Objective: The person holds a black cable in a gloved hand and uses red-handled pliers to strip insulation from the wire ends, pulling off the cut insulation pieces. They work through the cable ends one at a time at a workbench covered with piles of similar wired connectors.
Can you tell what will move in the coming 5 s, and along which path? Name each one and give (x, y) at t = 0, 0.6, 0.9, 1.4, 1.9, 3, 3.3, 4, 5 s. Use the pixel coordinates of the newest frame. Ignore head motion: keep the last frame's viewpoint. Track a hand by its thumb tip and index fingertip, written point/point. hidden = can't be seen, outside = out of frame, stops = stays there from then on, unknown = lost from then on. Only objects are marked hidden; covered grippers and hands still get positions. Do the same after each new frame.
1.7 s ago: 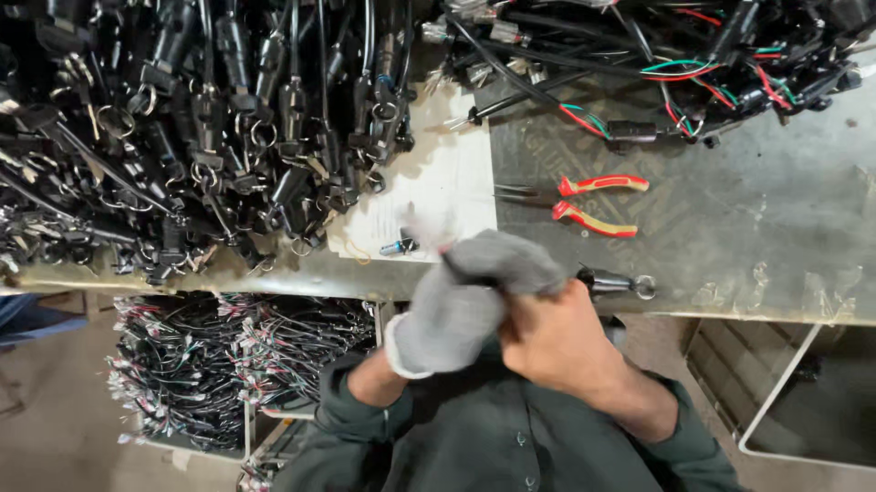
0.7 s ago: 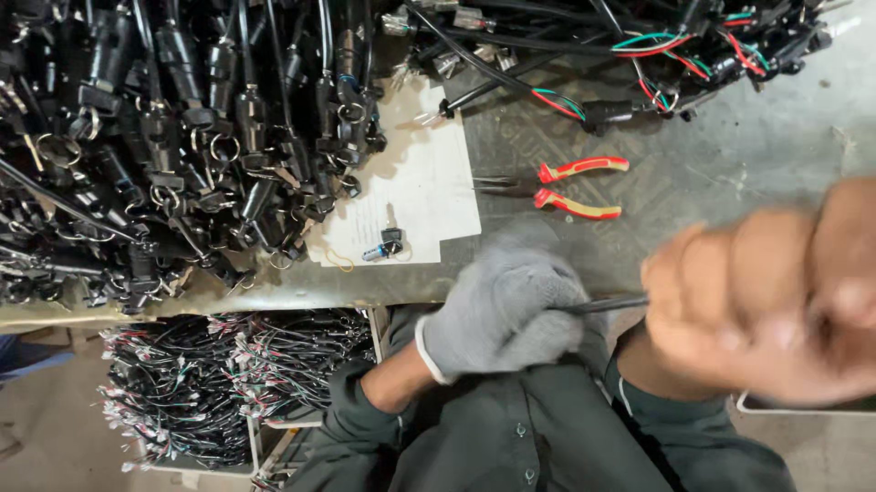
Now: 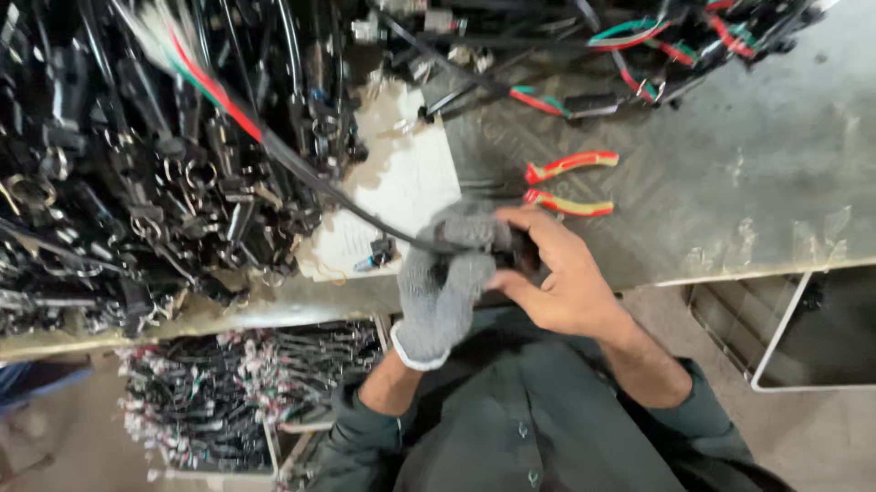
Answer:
red and yellow needle-nose pliers: (534, 184) (534, 184) (534, 184) (534, 184) (534, 184) (534, 184) (534, 184) (534, 184) (616, 193)
black cable with ignition switch: (404, 236) (407, 214) (446, 178) (446, 175) (431, 184) (421, 178) (507, 177) (416, 275) (526, 189)
left hand: (484, 248)/(474, 215) (492, 251)/(458, 178) (486, 235)/(457, 174) (488, 239)/(473, 177) (477, 242)/(469, 183) (484, 226)/(460, 160) (491, 247)/(458, 176) (487, 333)/(496, 310) (474, 266)/(500, 230)
right hand: (502, 265)/(503, 215) (505, 252)/(512, 218) (500, 249)/(506, 211) (496, 252)/(504, 216) (488, 250)/(489, 215) (491, 242)/(501, 210) (510, 239)/(493, 215) (508, 323)/(481, 301) (572, 238)/(566, 199)

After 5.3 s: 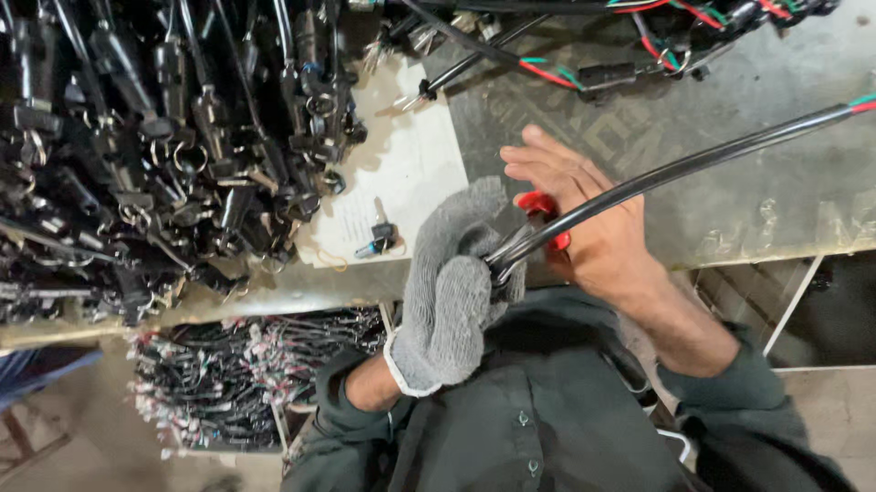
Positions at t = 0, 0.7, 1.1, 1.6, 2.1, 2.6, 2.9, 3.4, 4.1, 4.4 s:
red and yellow needle-nose pliers: (542, 225) (536, 243) (554, 251) (539, 240) (537, 233) (533, 158) stops
black cable with ignition switch: (575, 216) (553, 192) (569, 195) (567, 177) (568, 208) hidden hidden hidden hidden hidden
black cable with ignition switch: (517, 61) (517, 61) (517, 61) (517, 61) (517, 61) (517, 61) (550, 63) (514, 192) (458, 259) (613, 359)
left hand: (493, 288)/(471, 214) (513, 288)/(477, 210) (491, 269)/(488, 220) (492, 264)/(485, 187) (501, 277)/(499, 190) (178, 186)/(29, 167) (487, 241)/(441, 157) (474, 245)/(485, 217) (373, 286)/(426, 258) (596, 367)/(615, 329)
right hand: (530, 220)/(539, 203) (527, 247)/(523, 216) (540, 256)/(559, 239) (510, 243)/(540, 228) (519, 245)/(535, 219) (526, 130)/(566, 80) (564, 102)/(569, 107) (534, 172)/(503, 201) (484, 274)/(489, 248) (734, 380)/(668, 356)

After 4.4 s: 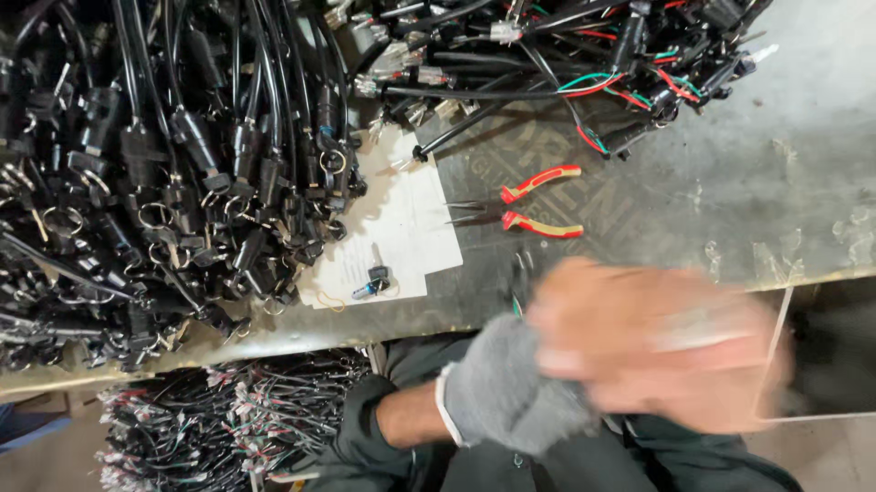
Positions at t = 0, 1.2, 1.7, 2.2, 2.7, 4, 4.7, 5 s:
red and yellow needle-nose pliers: (511, 209) (511, 209) (511, 209) (511, 209) (511, 209) (511, 209) (582, 255) (517, 275)
black cable with ignition switch: (582, 369) (419, 290) (413, 281) (416, 245) (412, 243) (439, 202) (521, 208) (534, 231)
left hand: (576, 394)/(590, 356) (480, 299)/(453, 243) (483, 290)/(459, 221) (477, 271)/(448, 208) (478, 278)/(477, 242) (469, 270)/(479, 235) (472, 290)/(495, 258) (466, 309)/(469, 249)
right hand: (671, 369)/(624, 359) (508, 276)/(499, 248) (504, 287)/(502, 254) (492, 279)/(497, 247) (486, 278)/(488, 246) (478, 283)/(489, 238) (520, 256)/(519, 241) (483, 276)/(508, 251)

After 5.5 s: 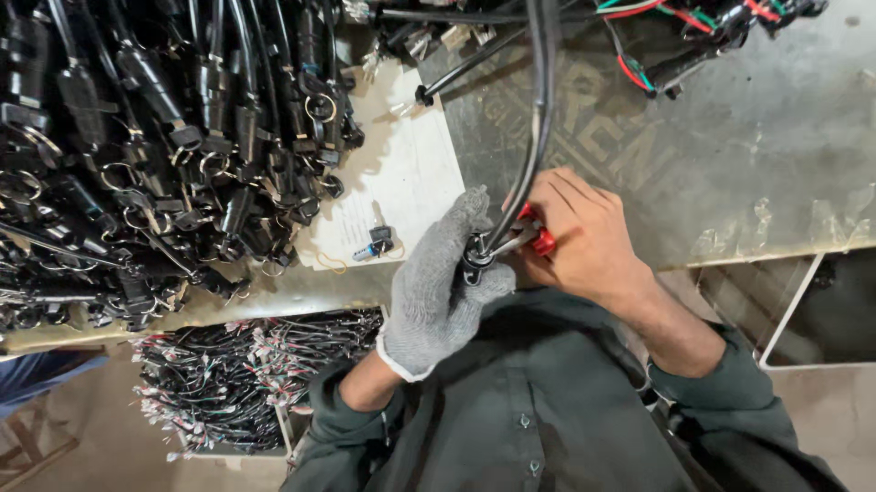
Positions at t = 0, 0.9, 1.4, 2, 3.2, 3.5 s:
red and yellow needle-nose pliers: (534, 231) (536, 256) (544, 239) (552, 248) (555, 144) (555, 144)
black cable with ignition switch: (527, 178) (575, 186) (570, 177) (598, 212) hidden hidden
black cable with ignition switch: (616, 38) (616, 38) (616, 38) (616, 38) (627, 101) (578, 137)
left hand: (509, 274)/(474, 196) (510, 269)/(490, 197) (509, 262)/(483, 184) (518, 289)/(514, 204) (581, 251)/(573, 173) (500, 242)/(501, 204)
right hand: (526, 239)/(526, 204) (511, 265)/(540, 234) (522, 235)/(540, 215) (502, 243)/(532, 225) (615, 162)/(609, 142) (577, 173)/(543, 158)

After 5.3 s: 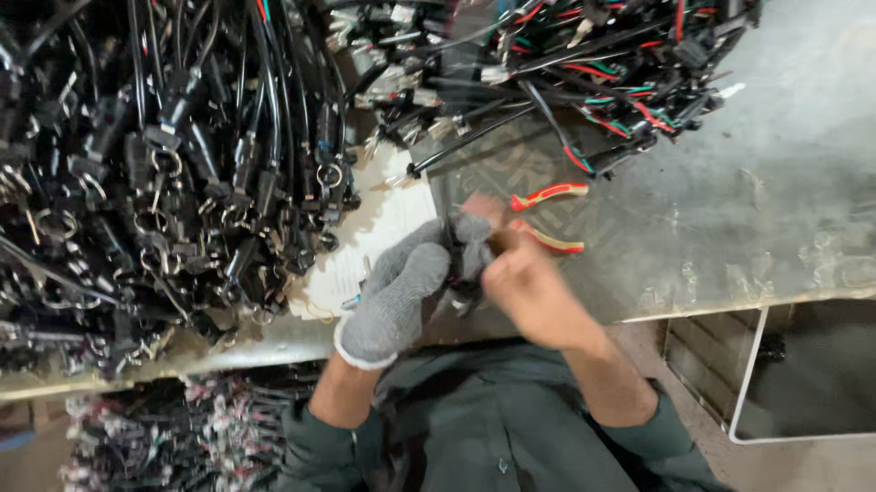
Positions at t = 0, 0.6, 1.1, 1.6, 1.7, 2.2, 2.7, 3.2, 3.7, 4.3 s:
red and yellow needle-nose pliers: (523, 212) (523, 212) (523, 212) (601, 225) (606, 251) (570, 274) (563, 260) (566, 280) (564, 279) (555, 211)
black cable with ignition switch: (452, 219) (408, 312) (374, 300) (405, 254) (412, 250) (419, 255) (421, 241) (425, 248) (502, 243) (436, 250)
left hand: (451, 263)/(471, 247) (478, 321)/(462, 295) (447, 289)/(450, 246) (468, 275)/(500, 246) (487, 290)/(497, 257) (484, 291)/(500, 265) (486, 288)/(497, 266) (476, 293)/(515, 297) (473, 279)/(524, 322) (456, 297)/(485, 273)
right hand: (526, 259)/(499, 226) (515, 299)/(495, 273) (480, 298)/(502, 254) (599, 224)/(607, 198) (575, 261)/(578, 256) (550, 243)/(588, 240) (549, 229)/(580, 228) (537, 243)/(599, 262) (530, 237)/(597, 260) (511, 285)/(550, 225)

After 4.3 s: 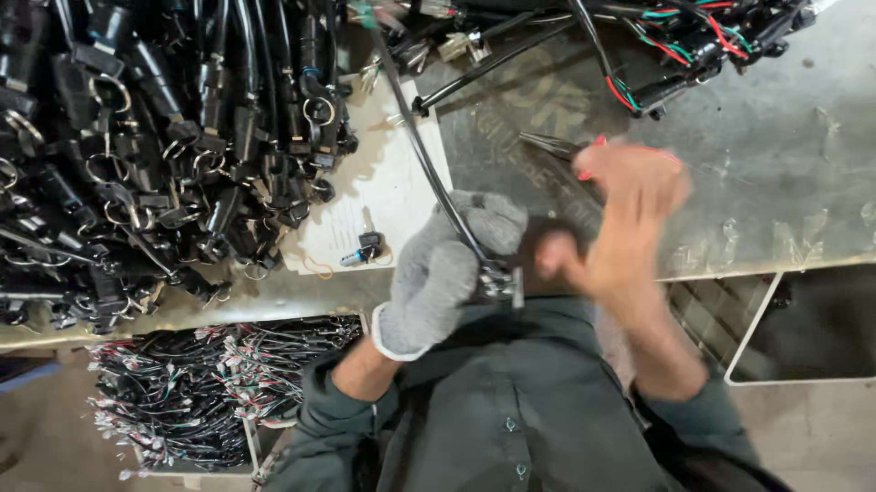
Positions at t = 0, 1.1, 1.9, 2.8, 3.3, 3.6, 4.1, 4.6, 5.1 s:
red and yellow needle-nose pliers: (586, 159) (594, 159) (594, 159) (594, 159) (594, 159) (594, 159) (594, 159) (619, 179) (535, 239)
black cable with ignition switch: (445, 202) (408, 247) (403, 180) (408, 178) (419, 177) (396, 278) (461, 120) (537, 152) (564, 192)
left hand: (468, 260)/(500, 231) (500, 264)/(459, 200) (496, 242)/(487, 222) (483, 227)/(456, 170) (494, 278)/(504, 235) (491, 306)/(501, 281) (475, 214)/(482, 174) (484, 239)/(501, 213) (481, 287)/(470, 212)
right hand: (528, 242)/(577, 175) (521, 243)/(521, 215) (497, 245)/(500, 203) (503, 239)/(495, 205) (500, 257)/(479, 240) (496, 295)/(465, 291) (494, 242)/(508, 192) (584, 197)/(606, 172) (493, 234)/(528, 217)

